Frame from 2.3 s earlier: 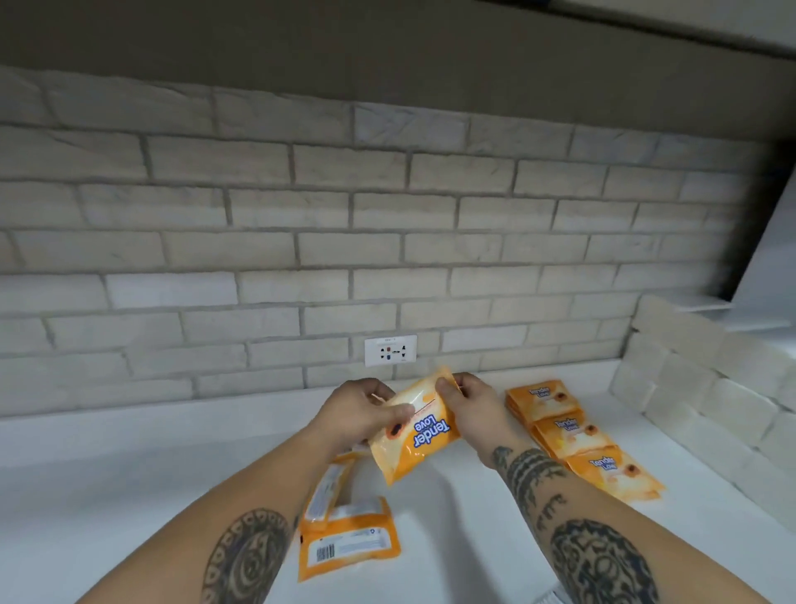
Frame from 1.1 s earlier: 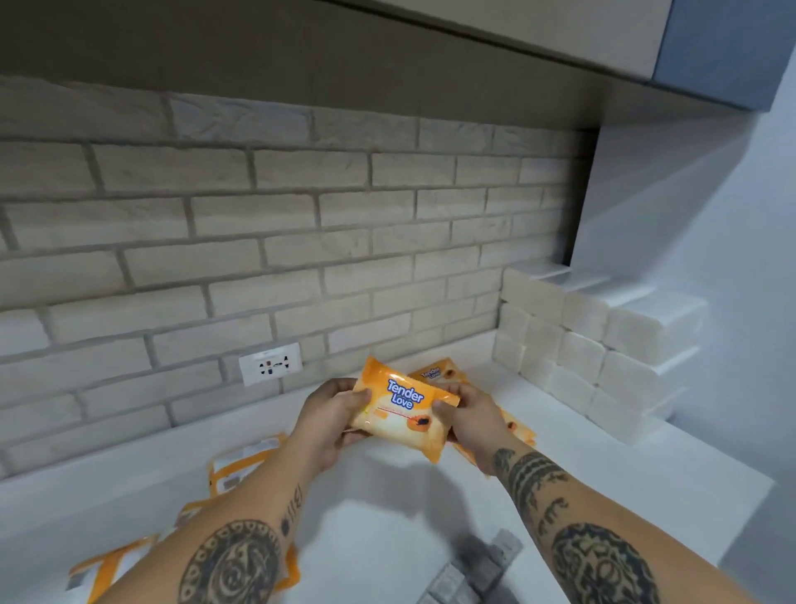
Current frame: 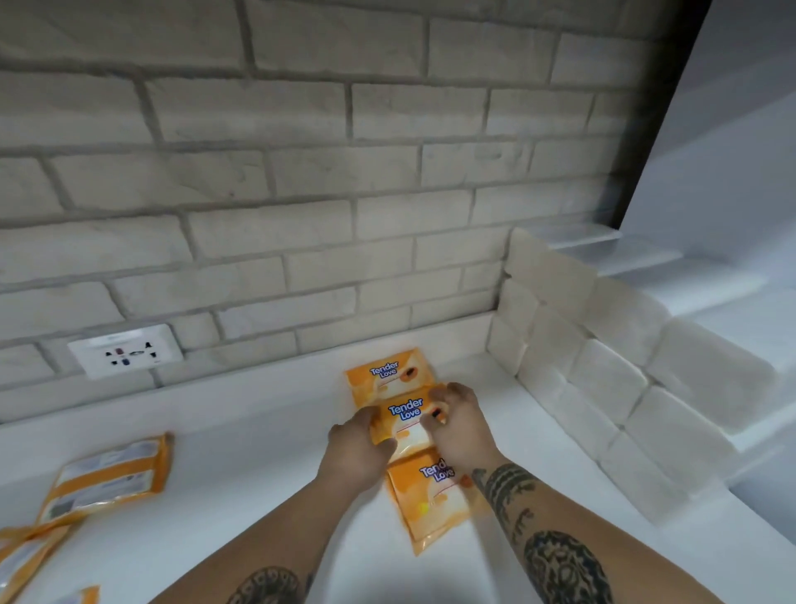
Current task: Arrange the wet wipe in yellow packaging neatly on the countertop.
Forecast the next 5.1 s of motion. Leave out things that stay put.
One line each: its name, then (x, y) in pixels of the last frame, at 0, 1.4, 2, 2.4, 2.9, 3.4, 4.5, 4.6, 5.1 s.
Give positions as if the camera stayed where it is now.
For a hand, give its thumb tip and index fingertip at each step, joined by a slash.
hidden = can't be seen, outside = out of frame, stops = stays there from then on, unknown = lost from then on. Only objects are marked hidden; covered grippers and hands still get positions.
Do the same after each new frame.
yellow-orange wet wipe pack: hidden outside outside outside (143, 565) (323, 484) (436, 474) stops
left hand: (392, 437)/(375, 408) outside outside outside/(34, 590) (86, 536)/(125, 523) (283, 487)/(289, 461) (436, 500)/(405, 453) (436, 497)/(405, 451) (418, 481)/(395, 447)
right hand: (425, 418)/(429, 398) outside outside (30, 573)/(79, 587) (131, 565)/(152, 563) (353, 464)/(351, 467) (464, 463)/(465, 449) (465, 462)/(459, 444) (465, 458)/(457, 441)

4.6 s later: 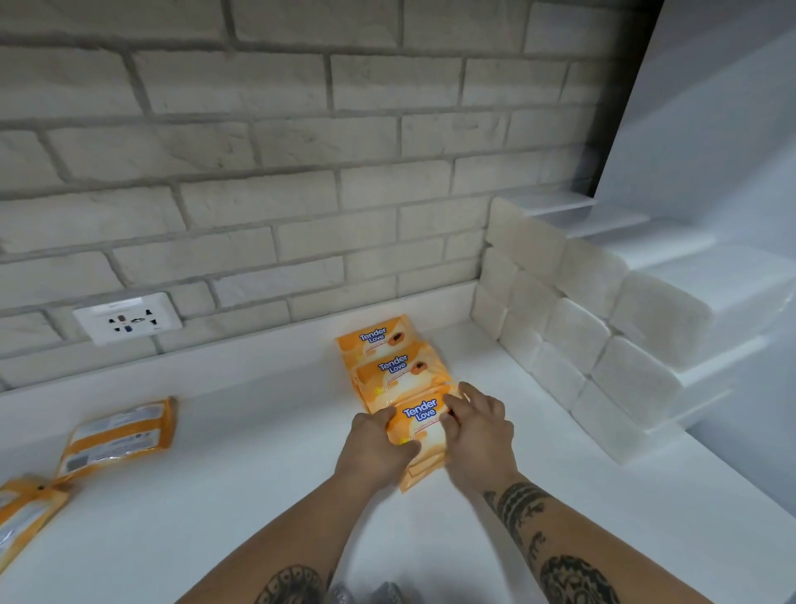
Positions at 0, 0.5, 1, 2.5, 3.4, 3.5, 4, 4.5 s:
yellow-orange wet wipe pack: (22, 517) (22, 517) (22, 517) outside (217, 432) (241, 403) (366, 378) (376, 322)
left hand: (420, 441)/(392, 405) (403, 428)/(383, 402) (217, 444)/(215, 431) outside (171, 422)/(191, 420) (200, 397)/(219, 390) (322, 376)/(316, 374) (359, 335)/(353, 312)
right hand: (446, 411)/(442, 397) (446, 407)/(440, 394) (292, 419)/(293, 400) outside (201, 409)/(245, 400) (213, 432)/(246, 424) (393, 368)/(395, 375) (392, 323)/(403, 300)

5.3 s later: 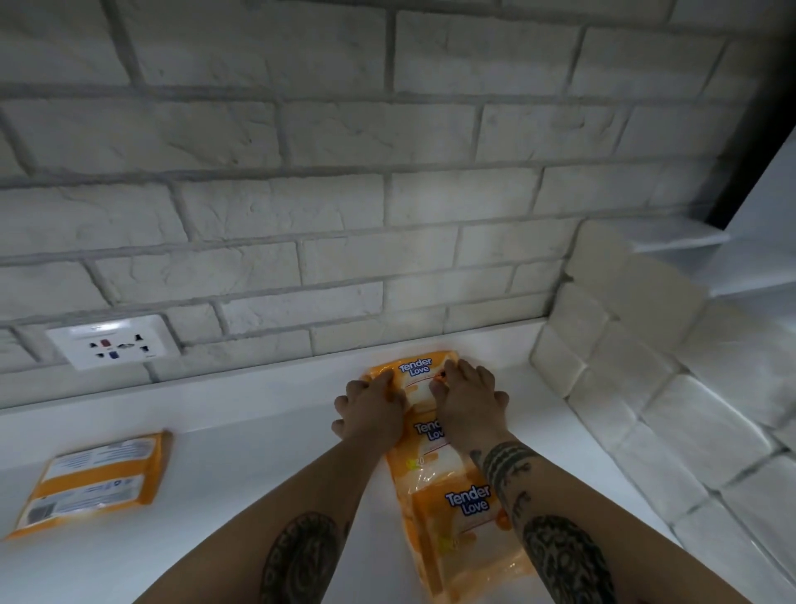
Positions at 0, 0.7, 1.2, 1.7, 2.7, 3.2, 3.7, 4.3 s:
yellow-orange wet wipe pack: (93, 482) (93, 482) (89, 499) outside outside outside (287, 501) (411, 465)
left hand: (399, 386)/(384, 366) (189, 472)/(200, 461) (35, 562)/(65, 522) outside outside outside (195, 515)/(215, 474) (370, 476)/(346, 434)
right hand: (437, 381)/(449, 361) (252, 430)/(273, 399) (98, 495)/(135, 476) outside/(21, 592) outside outside (313, 498)/(301, 537) (445, 470)/(448, 465)

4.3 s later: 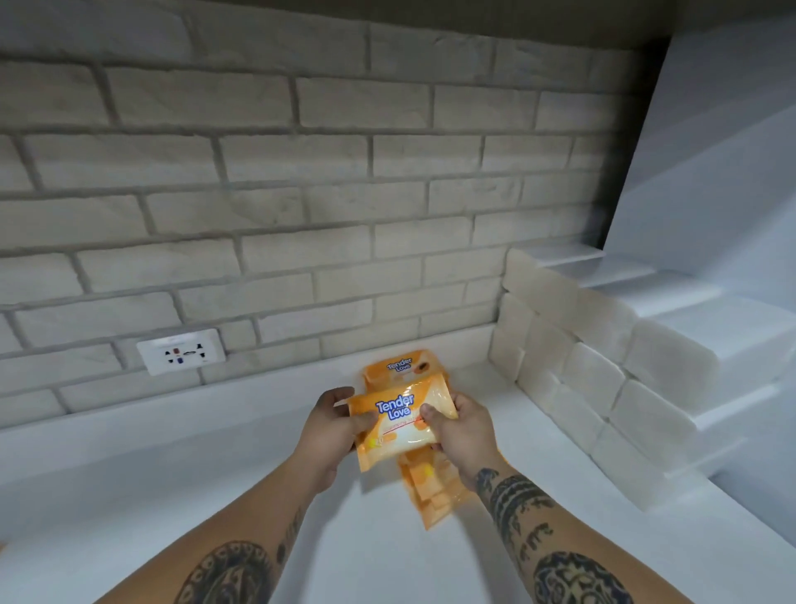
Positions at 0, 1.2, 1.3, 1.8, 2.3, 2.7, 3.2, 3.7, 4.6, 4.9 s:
yellow-orange wet wipe pack: (402, 418) (419, 410) (418, 410) (425, 402) stops
yellow-orange wet wipe pack: outside outside outside outside outside outside outside (13, 500) (261, 462) (371, 454)
left hand: (375, 417)/(356, 395) (407, 405)/(396, 397) (397, 406)/(389, 403) (229, 466)/(233, 457) outside outside outside outside/(30, 486) (260, 446)/(279, 434) (346, 445)/(352, 432)
right hand: (423, 407)/(425, 404) (439, 397)/(433, 390) (438, 396)/(433, 386) (307, 442)/(302, 424) outside outside outside (50, 472)/(71, 474) (305, 456)/(308, 459) (394, 438)/(409, 429)

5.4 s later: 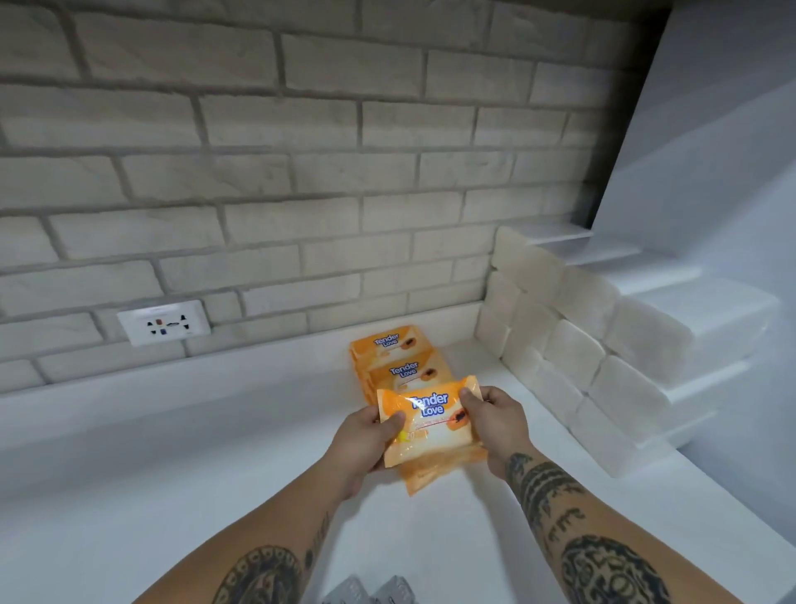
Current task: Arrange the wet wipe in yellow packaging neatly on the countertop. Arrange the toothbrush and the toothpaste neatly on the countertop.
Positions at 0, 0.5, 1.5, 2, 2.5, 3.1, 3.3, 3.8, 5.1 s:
packaged blue toothbrush: hidden hidden outside outside outside (133, 583) (164, 578) (250, 495) (239, 404)
left hand: (403, 412)/(407, 412) (409, 413)/(385, 405) (394, 436)/(394, 418) outside outside outside/(61, 596) outside/(103, 588) (199, 516)/(209, 506) (224, 436)/(219, 411)
right hand: (463, 392)/(460, 401) (437, 408)/(444, 395) (438, 421)/(440, 410) outside/(305, 602) outside/(230, 571) (161, 577)/(205, 533) (203, 586)/(223, 543) (281, 491)/(294, 470) (245, 422)/(270, 390)

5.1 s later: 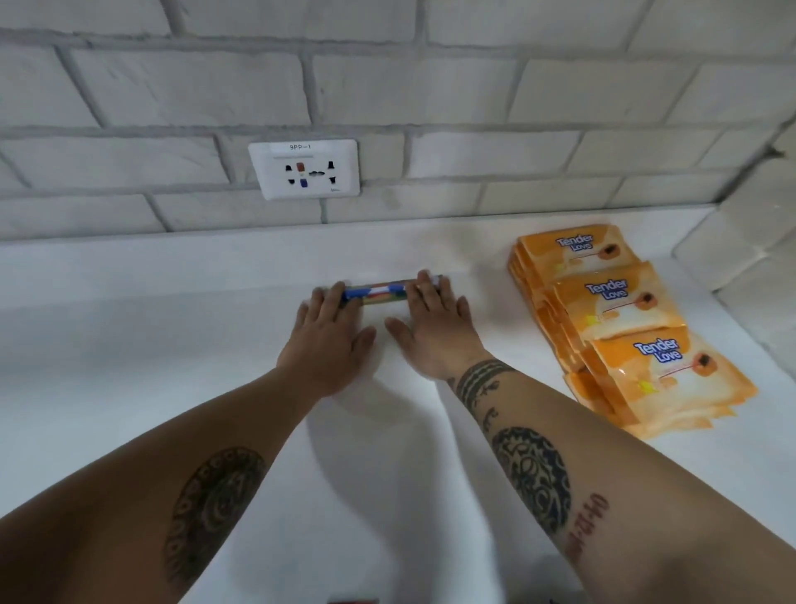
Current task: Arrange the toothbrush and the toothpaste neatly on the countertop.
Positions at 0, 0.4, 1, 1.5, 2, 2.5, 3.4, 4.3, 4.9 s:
packaged yellow toothbrush: (472, 563) (472, 563) (472, 563) (474, 564) (471, 491) (389, 439) (412, 427) (405, 420) (395, 339)
left hand: (367, 329)/(354, 296) (366, 319)/(354, 285) (338, 421)/(344, 391) outside outside/(398, 548) (179, 585)/outside (335, 494)/(348, 480) (351, 477)/(365, 451) (375, 374)/(366, 339)
right hand: (391, 318)/(413, 282) (389, 315)/(410, 275) (436, 460)/(447, 457) outside/(526, 602) outside/(610, 566) (498, 599)/(469, 592) (485, 476)/(496, 469) (453, 455)/(441, 434) (429, 368)/(427, 330)

